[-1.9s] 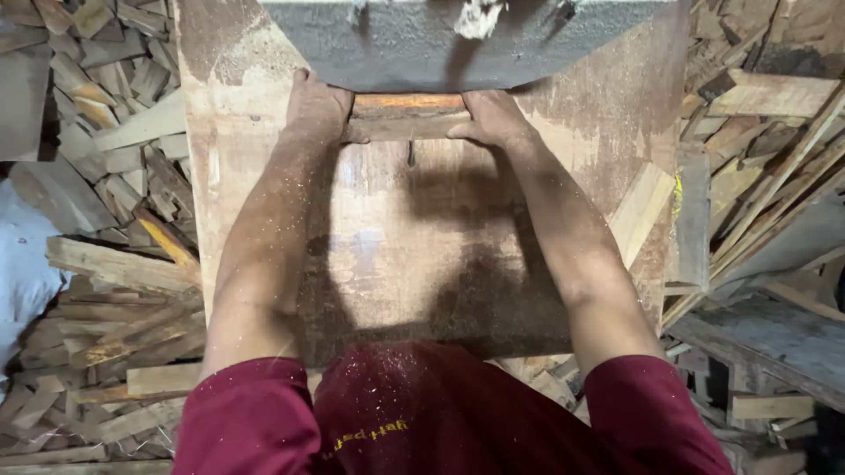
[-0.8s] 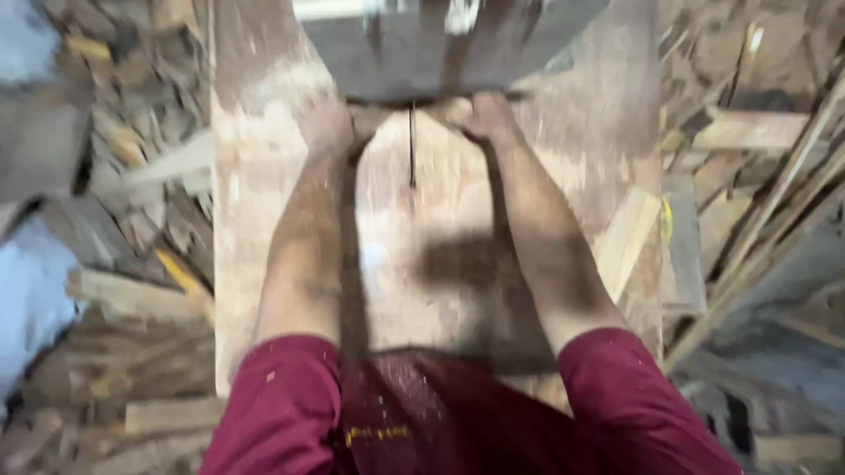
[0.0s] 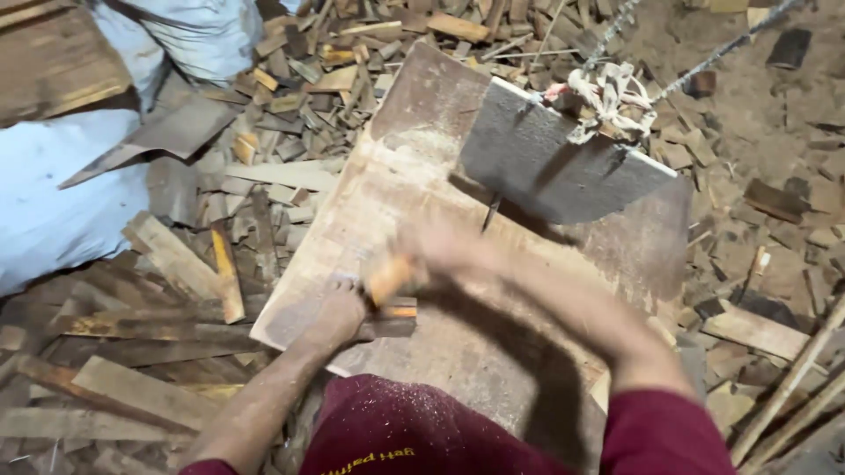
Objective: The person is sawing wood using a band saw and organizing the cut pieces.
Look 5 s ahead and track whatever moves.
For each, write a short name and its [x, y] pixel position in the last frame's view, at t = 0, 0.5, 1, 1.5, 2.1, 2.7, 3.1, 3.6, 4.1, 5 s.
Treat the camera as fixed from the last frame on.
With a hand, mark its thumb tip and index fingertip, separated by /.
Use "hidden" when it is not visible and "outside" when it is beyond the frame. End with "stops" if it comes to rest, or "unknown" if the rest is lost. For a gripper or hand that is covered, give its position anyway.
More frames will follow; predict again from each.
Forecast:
stack of short wood pieces: [388, 301] [400, 326] [452, 319] [452, 308] [443, 322] [454, 307] [463, 295] [478, 258] [489, 238] [493, 219]
left hand: [373, 330]/[370, 284] [390, 342]/[394, 299] [427, 337]/[434, 285] [433, 324]/[433, 276] [408, 336]/[400, 328] [425, 299]/[398, 273] [446, 297]/[447, 259] [462, 259]/[462, 224] [472, 239]/[473, 202] [480, 214]/[472, 199]
right hand: [414, 247]/[402, 224] [404, 362]/[397, 289] [463, 352]/[481, 309] [466, 342]/[483, 301] [469, 338]/[486, 304] [466, 346]/[486, 301] [474, 328]/[492, 289] [492, 286]/[508, 250] [502, 265]/[517, 230] [509, 239]/[524, 215]

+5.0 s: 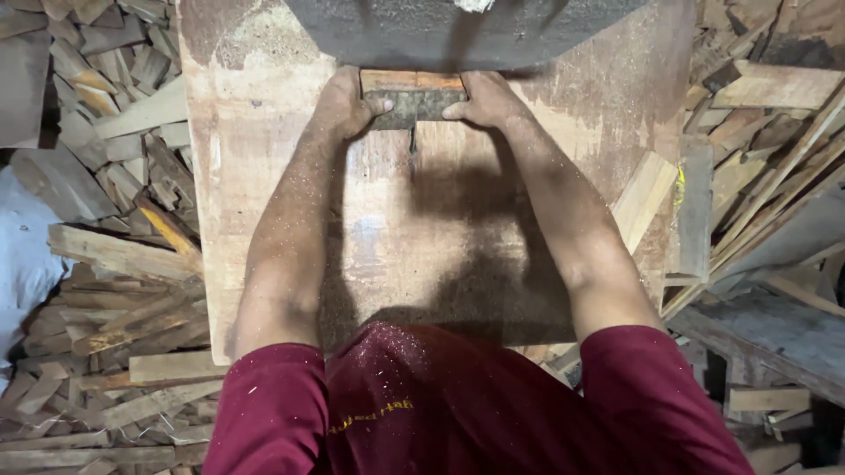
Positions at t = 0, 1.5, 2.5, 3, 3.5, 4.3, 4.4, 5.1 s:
stack of short wood pieces: [413, 98] [299, 360] hidden hidden hidden hidden hidden hidden
short pale rectangular board: [642, 202] [642, 202] [644, 217] [594, 137] [495, 254] outside stops
left hand: [391, 104]/[373, 82] [263, 377]/[272, 333] [227, 404]/[232, 394] [368, 393]/[369, 387] [421, 403]/[423, 395] [476, 400]/[476, 392] [487, 394]/[487, 387] [523, 383]/[522, 374]
right hand: [445, 115]/[453, 68] [347, 361]/[332, 305] [583, 215]/[645, 200] [560, 165]/[620, 123] [501, 273]/[493, 229] outside outside [512, 405]/[504, 384]

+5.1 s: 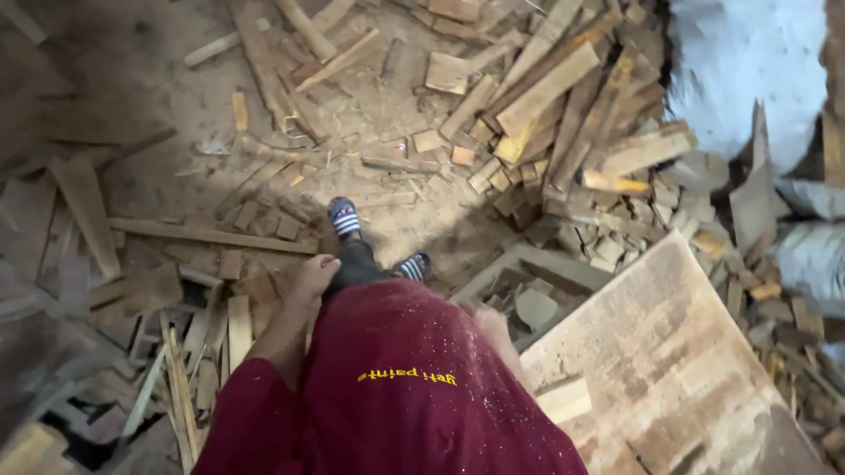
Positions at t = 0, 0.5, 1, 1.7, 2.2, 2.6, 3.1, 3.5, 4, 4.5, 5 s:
long wide brown plank: [261, 63] [261, 63] [261, 63] [261, 63] [176, 16] outside outside [343, 54] [366, 4] stops
thick pale plank with dark edge: [304, 26] [304, 26] [304, 26] [304, 26] [304, 26] [304, 26] [304, 26] [304, 26] [304, 26] [267, 37] [304, 105]
left hand: [339, 259]/[334, 255] [322, 261]/[318, 258] [264, 261]/[265, 261] [228, 252]/[226, 254] [237, 253]/[219, 258] [253, 232]/[240, 232] [268, 251]/[258, 251] [264, 229]/[255, 231] [260, 228]/[252, 231] [248, 239]/[237, 238] [250, 154]/[250, 160]
right hand: [458, 315]/[456, 307] [478, 329]/[473, 334] [444, 315]/[448, 314] [380, 194]/[382, 198] [238, 174]/[243, 169] [239, 142]/[254, 128] [308, 141]/[312, 148] [405, 184]/[404, 185] [376, 133]/[385, 125] [290, 73]/[290, 41] [309, 139]/[296, 150]

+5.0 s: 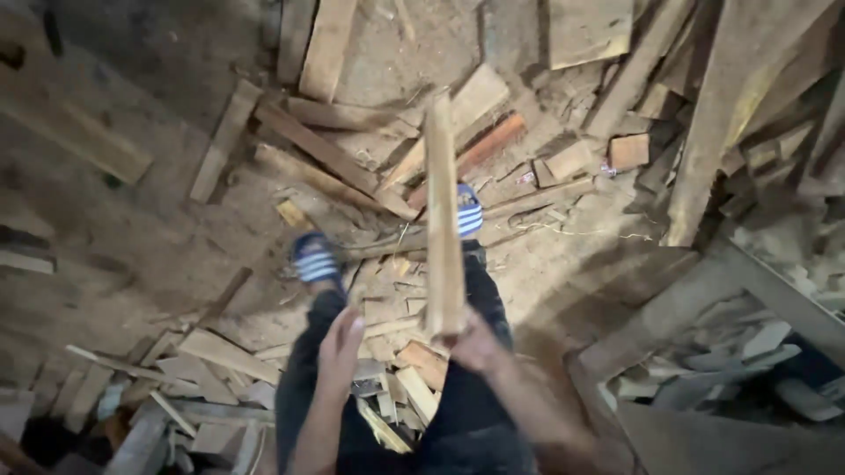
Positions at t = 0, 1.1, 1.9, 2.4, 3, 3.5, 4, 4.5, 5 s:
thick pale plank with dark edge: [442, 211] [311, 175] [281, 52] [243, 42] outside [197, 44] [211, 46] [144, 102] outside
flat orange-tan board with broken end: [327, 47] [406, 137] [351, 196] [343, 178] [300, 156] [294, 203] [293, 198] [260, 278] [667, 335]
tapered plank with pointed tip: [462, 112] [462, 112] [462, 112] [462, 112] [462, 112] [484, 17] [486, 28] [550, 329] [642, 474]
narrow reddish-brown slat: [330, 156] [330, 156] [330, 156] [409, 101] [515, 27] [398, 84] [398, 84] [398, 84] hidden
short pale wood strip: [226, 139] [226, 139] [226, 139] [325, 78] outside outside stops
left hand: [364, 326]/[361, 314] [358, 247]/[345, 236] [365, 219]/[353, 203] [359, 207]/[349, 194] [329, 204]/[315, 186] [320, 242]/[309, 225] [312, 232]/[303, 217] [269, 289]/[254, 265] [557, 291]/[565, 238]
right hand: [457, 315]/[431, 306] [416, 194]/[412, 175] [391, 183]/[384, 157] [343, 74]/[336, 58] outside [460, 55]/[502, 39] [504, 71]/[511, 58] [527, 238]/[499, 234] [546, 357]/[559, 338]

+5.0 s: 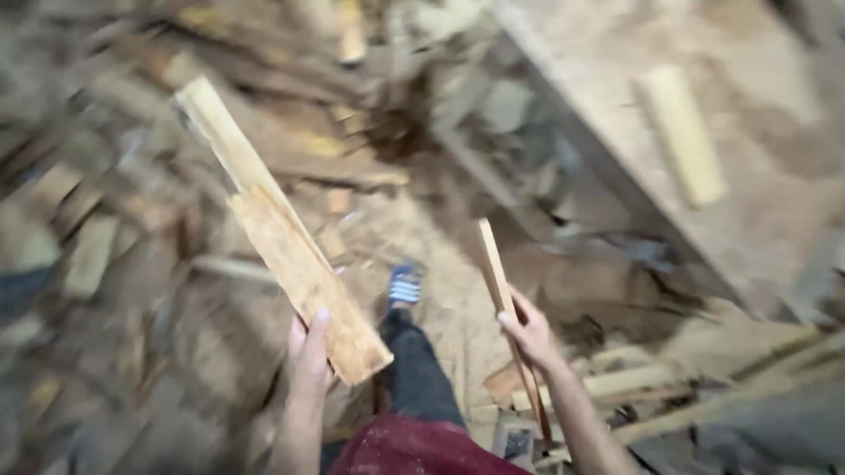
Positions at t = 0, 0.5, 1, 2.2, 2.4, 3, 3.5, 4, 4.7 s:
thick pale plank with dark edge: [231, 148] [552, 68] [534, 86] [490, 81] stops
flat orange-tan board with broken end: [310, 284] [548, 184] [550, 240] [531, 244] stops
tapered plank with pointed tip: [511, 323] [632, 291] [646, 304] outside outside outside outside outside [706, 343]
left hand: [327, 308]/[321, 285] [548, 207]/[533, 198] [539, 265]/[527, 271] [623, 213]/[654, 193] [629, 210]/[654, 187] [637, 206]/[657, 187] [593, 222]/[615, 200] [639, 216]/[677, 195] [575, 228]/[627, 195]
right hand: [501, 317]/[505, 295] [600, 303]/[623, 298] [597, 327]/[621, 319] [650, 278]/[680, 276] [657, 273]/[685, 270] [656, 270]/[685, 267] [624, 287]/[650, 282] [651, 258]/[684, 258] [583, 299]/[568, 296]

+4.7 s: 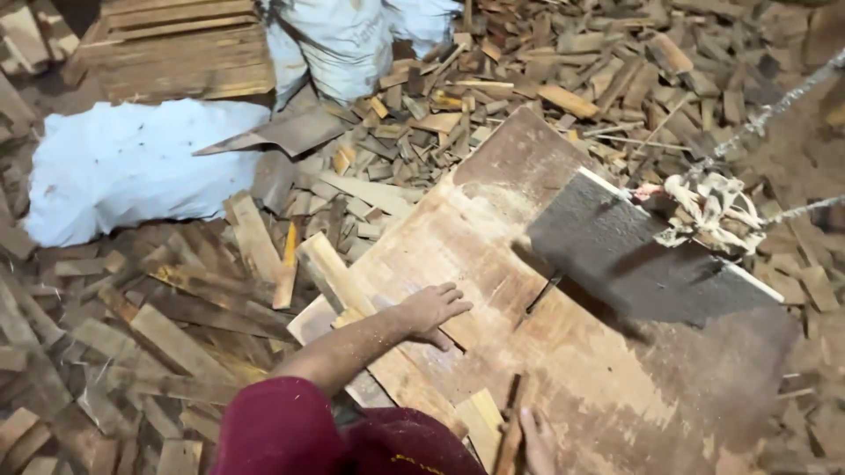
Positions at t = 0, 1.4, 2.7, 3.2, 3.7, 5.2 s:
short pale rectangular board: [481, 425] [506, 423] [511, 447] [530, 408] [459, 319] [461, 322]
thick pale plank with dark edge: [330, 274] [335, 246] [348, 245] [351, 245] [332, 243] [337, 244]
flat orange-tan board with broken end: [403, 376] [418, 331] [451, 315] [453, 308] [485, 359] [497, 360]
left hand: [440, 355]/[467, 307] [395, 354]/[421, 300] [440, 336]/[461, 293] [441, 339]/[462, 283] [404, 322]/[423, 270] [408, 308]/[435, 275]
right hand: [522, 409]/[514, 412] [485, 469]/[521, 432] [508, 383]/[512, 369] [504, 418]/[547, 397] [448, 315]/[454, 290] [456, 310]/[464, 295]

